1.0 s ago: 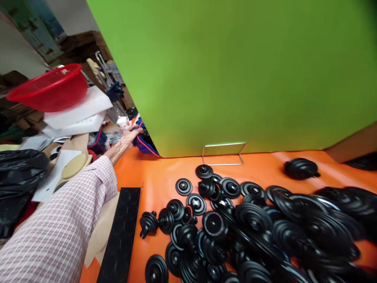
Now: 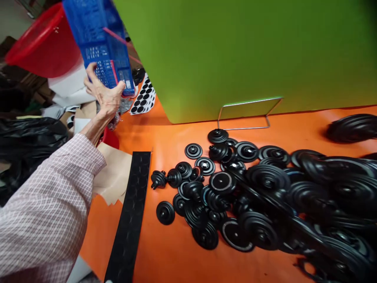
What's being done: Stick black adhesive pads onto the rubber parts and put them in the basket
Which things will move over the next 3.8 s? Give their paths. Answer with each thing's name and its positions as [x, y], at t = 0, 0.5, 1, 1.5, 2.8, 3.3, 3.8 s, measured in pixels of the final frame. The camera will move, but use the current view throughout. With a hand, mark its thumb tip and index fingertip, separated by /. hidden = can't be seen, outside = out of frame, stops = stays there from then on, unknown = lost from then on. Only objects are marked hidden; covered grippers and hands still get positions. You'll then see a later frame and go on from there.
blue plastic basket with red handles: [101, 46] [84, 171] [79, 232] [81, 236] stops
bunch of black round rubber parts: [206, 197] [206, 197] [206, 197] [193, 190] [217, 271] [225, 273] [225, 273]
left hand: [123, 85]/[95, 67] [43, 210]/[53, 195] [32, 269]/[31, 265] [169, 185]/[167, 176] unknown

